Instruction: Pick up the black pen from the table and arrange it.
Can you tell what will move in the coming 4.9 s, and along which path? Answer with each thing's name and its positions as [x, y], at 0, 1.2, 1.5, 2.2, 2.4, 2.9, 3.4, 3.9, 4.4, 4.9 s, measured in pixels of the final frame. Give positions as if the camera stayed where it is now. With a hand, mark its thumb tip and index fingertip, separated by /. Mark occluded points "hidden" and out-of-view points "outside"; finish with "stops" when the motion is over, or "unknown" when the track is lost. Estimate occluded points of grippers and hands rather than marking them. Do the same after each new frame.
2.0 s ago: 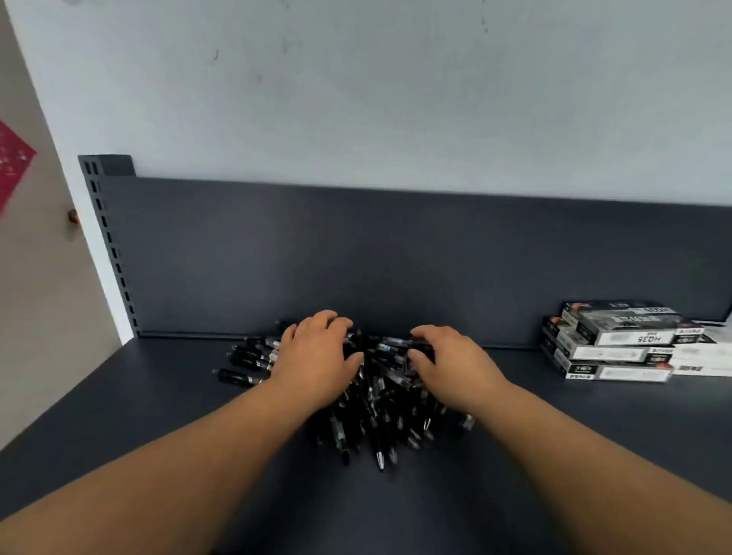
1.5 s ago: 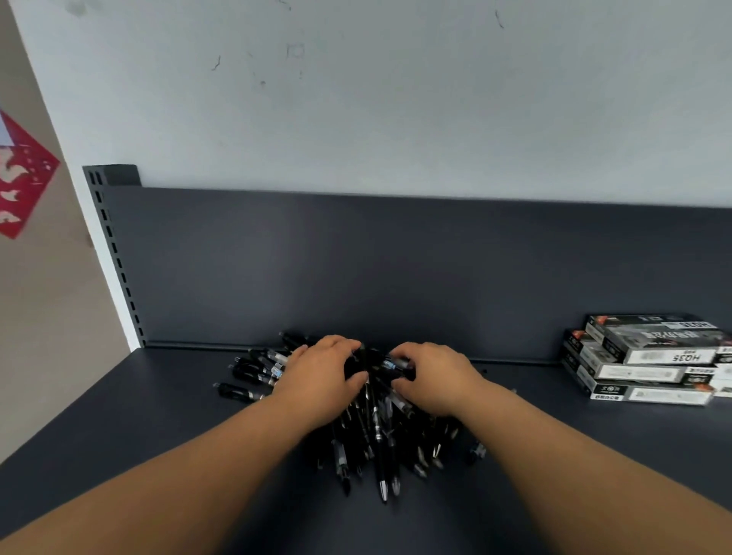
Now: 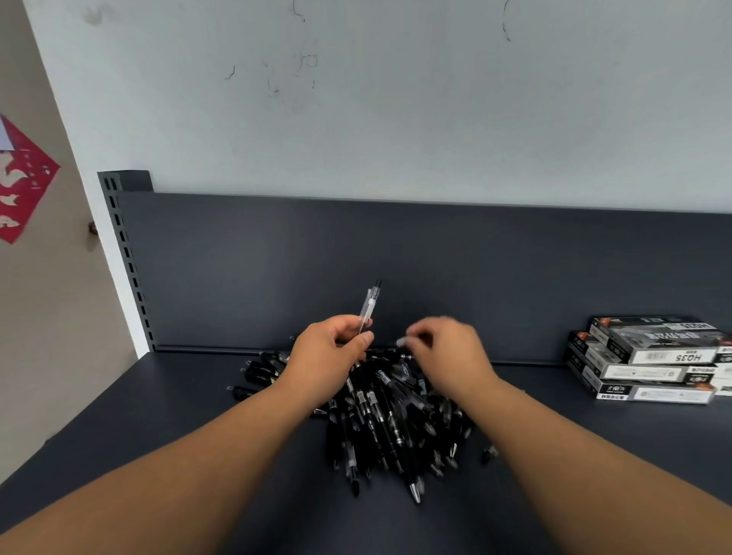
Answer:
bunch of clear pens with black grips: [364, 320] [344, 349] [266, 405] [145, 489] [163, 486] hidden hidden hidden [181, 466] [181, 466]
bunch of clear pens with black grips: hidden hidden hidden hidden hidden hidden [411, 390] [406, 337] [377, 356] [401, 344]
left hand: [369, 332]/[373, 319] [355, 359]/[361, 360] [279, 392]/[282, 404] [162, 492]/[162, 462] [181, 484]/[184, 446] [310, 403]/[301, 377] [396, 386]/[390, 358] [400, 350]/[410, 321] [379, 373]/[393, 331] [398, 360]/[408, 333]
right hand: [407, 334]/[406, 335] [371, 360]/[376, 362] [266, 418]/[268, 403] [147, 522]/[164, 449] [173, 497]/[181, 439] [320, 409]/[327, 381] [419, 399]/[415, 383] [428, 306]/[419, 296] [411, 396]/[416, 361] [403, 344]/[399, 340]

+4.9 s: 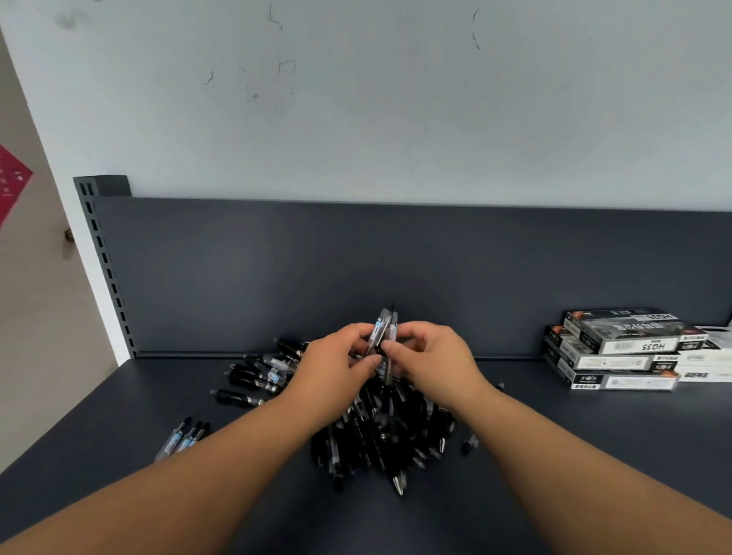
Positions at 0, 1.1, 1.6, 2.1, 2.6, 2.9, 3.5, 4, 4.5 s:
bunch of clear pens with black grips: [382, 341] [338, 314] [173, 401] [77, 486] [101, 498] [98, 505] [132, 489] stops
left hand: [379, 357]/[389, 330] [348, 326]/[358, 318] [231, 385]/[234, 383] [145, 464]/[125, 468] [160, 457]/[153, 443] [170, 448]/[163, 419] [239, 398]/[236, 374] [271, 387]/[288, 373] [301, 368]/[307, 360]
right hand: [384, 341]/[380, 337] [388, 290]/[384, 275] [249, 349]/[245, 350] [201, 427]/[219, 395] [181, 461]/[201, 444] [181, 471]/[186, 445] [294, 381]/[293, 367] [311, 371]/[308, 368] [361, 364]/[354, 358]

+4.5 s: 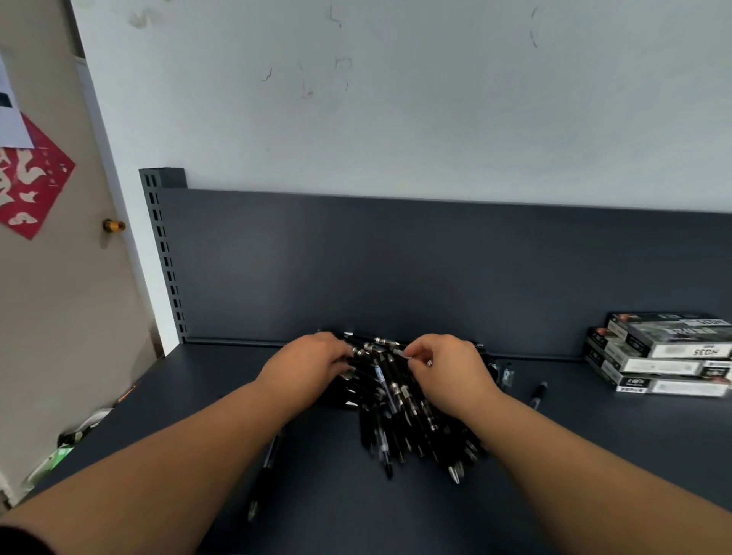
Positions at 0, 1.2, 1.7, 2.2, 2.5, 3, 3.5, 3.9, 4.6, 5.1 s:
bunch of clear pens with black grips: hidden [352, 335] [397, 324] [474, 328] [477, 332] [500, 331] [433, 302] [268, 347] [199, 459] [209, 469]
clear pen with black grip: [535, 400] [535, 400] [535, 400] [535, 400] [535, 400] [546, 397] [491, 337] [308, 382] [259, 462] [256, 455]
left hand: [350, 359]/[354, 351] [361, 336]/[367, 319] [400, 308]/[407, 280] [476, 349]/[492, 312] [479, 354]/[477, 320] [502, 355]/[498, 321] [437, 318]/[442, 293] [279, 352]/[278, 332] [219, 426]/[186, 448] [251, 447]/[214, 406]
right hand: [409, 357]/[401, 351] [367, 376]/[378, 379] [398, 319]/[390, 319] [482, 321]/[467, 326] [529, 370]/[529, 380] [542, 413]/[559, 421] [479, 320]/[490, 330] [305, 337]/[314, 366] [250, 437]/[273, 444] [294, 417]/[316, 404]

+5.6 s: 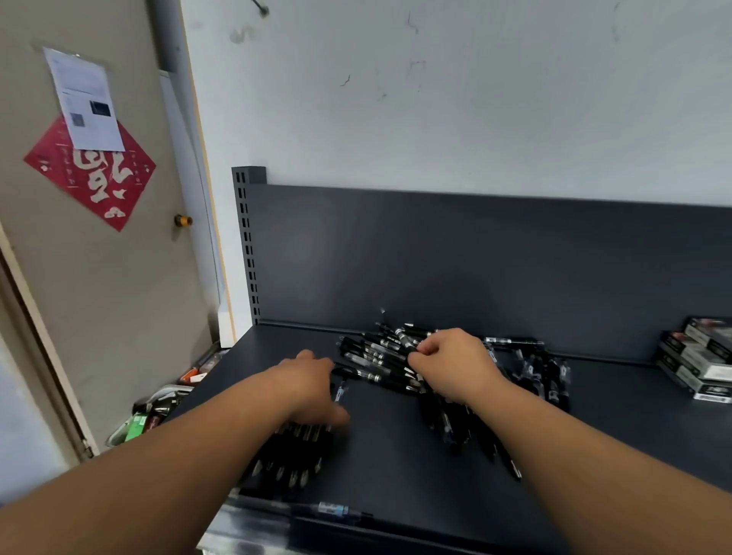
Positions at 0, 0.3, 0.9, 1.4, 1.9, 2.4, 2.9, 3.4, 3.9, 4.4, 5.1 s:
black pen with silver tip: hidden hidden [380, 341] [491, 317] [609, 477] [664, 505] [680, 505] stops
black pen with silver tip: hidden hidden [442, 325] [553, 297] [657, 467] [678, 490] [691, 496] stops
bunch of black pens with silver tips: hidden hidden hidden hidden hidden hidden hidden hidden [595, 373] [579, 354] [643, 380]
left hand: [349, 413]/[333, 363] [362, 373]/[368, 355] [381, 341]/[388, 338] [484, 311]/[472, 275] [616, 429]/[589, 403] [656, 484]/[617, 430] [545, 374]/[533, 356] [493, 389]/[469, 381] [511, 404]/[484, 406] [529, 366]/[521, 357] [511, 405]/[490, 411]
right hand: [415, 357]/[421, 369] [437, 353]/[437, 367] [452, 322]/[454, 321] [555, 279]/[556, 272] [616, 419]/[617, 423] [644, 430]/[634, 421] [576, 398]/[573, 390] [530, 399]/[509, 388] [571, 342]/[567, 342] [542, 346]/[541, 342] [595, 352]/[594, 366]

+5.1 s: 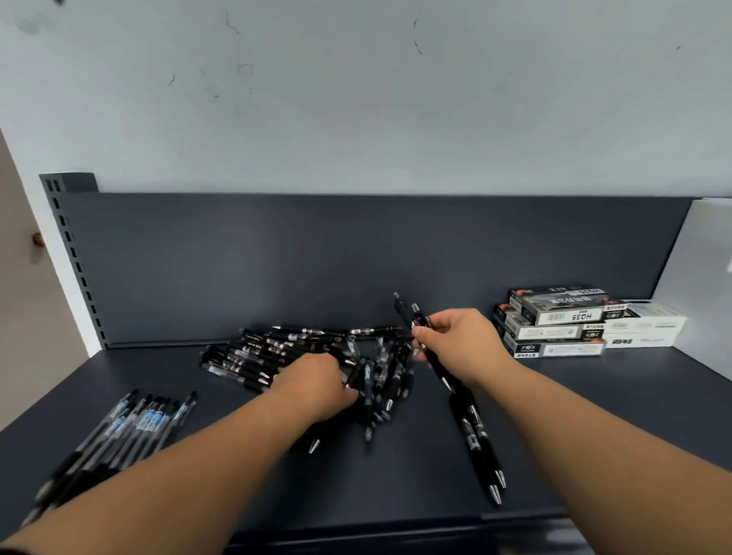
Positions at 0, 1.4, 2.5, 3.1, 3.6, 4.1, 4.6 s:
black pen with silver tip: [475, 449] [473, 451] [495, 454] hidden hidden hidden hidden
black pen with silver tip: [483, 435] [487, 438] [508, 448] hidden hidden hidden hidden
bunch of black pens with silver tips: [432, 349] [499, 438] stops
black pen with silver tip: [334, 410] [456, 442] [441, 443] stops
black pen with silver tip: hidden hidden hidden hidden [388, 342] [378, 344] [373, 348]
left hand: [354, 391]/[333, 400] [462, 413]/[442, 391] [411, 386]/[404, 366] [368, 360]/[369, 352] [393, 325]/[399, 342] [384, 331]/[381, 351] [381, 336]/[378, 354]
right hand: [416, 330]/[415, 342] [494, 421]/[500, 411] [433, 382]/[425, 366] [405, 384]/[381, 378] [406, 346]/[389, 338] [447, 371]/[419, 365] [438, 366]/[403, 363]

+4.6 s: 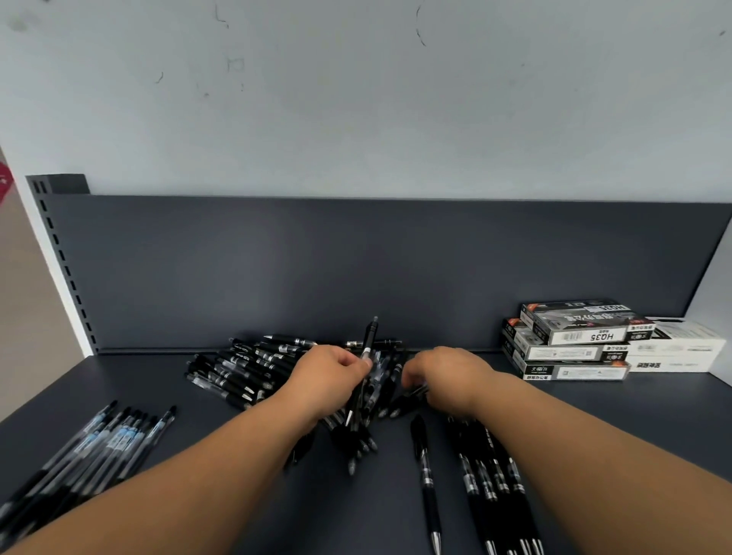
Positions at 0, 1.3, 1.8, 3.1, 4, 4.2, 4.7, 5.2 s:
black pen with silver tip: [364, 366] [307, 328] [57, 368] [156, 366] [151, 365] [155, 363] [163, 357] [279, 336]
pair of clear pens with black grips: [412, 396] [325, 350] [145, 428] [155, 460] [155, 460] [155, 460] [155, 460] hidden
bunch of black pens with silver bands: hidden hidden hidden hidden [213, 371] [217, 368] [220, 357] [294, 343]
left hand: [372, 354]/[369, 373] [319, 315]/[327, 331] [96, 353]/[94, 366] [154, 369]/[170, 361] [151, 372]/[155, 341] [156, 370]/[158, 339] [162, 365]/[162, 338] [277, 347]/[284, 347]
right hand: [436, 387]/[399, 382] [312, 368]/[326, 381] [99, 434]/[114, 439] [217, 388]/[219, 374] [201, 396]/[233, 386] [209, 389]/[236, 376] [215, 368]/[228, 375] [271, 355]/[288, 364]

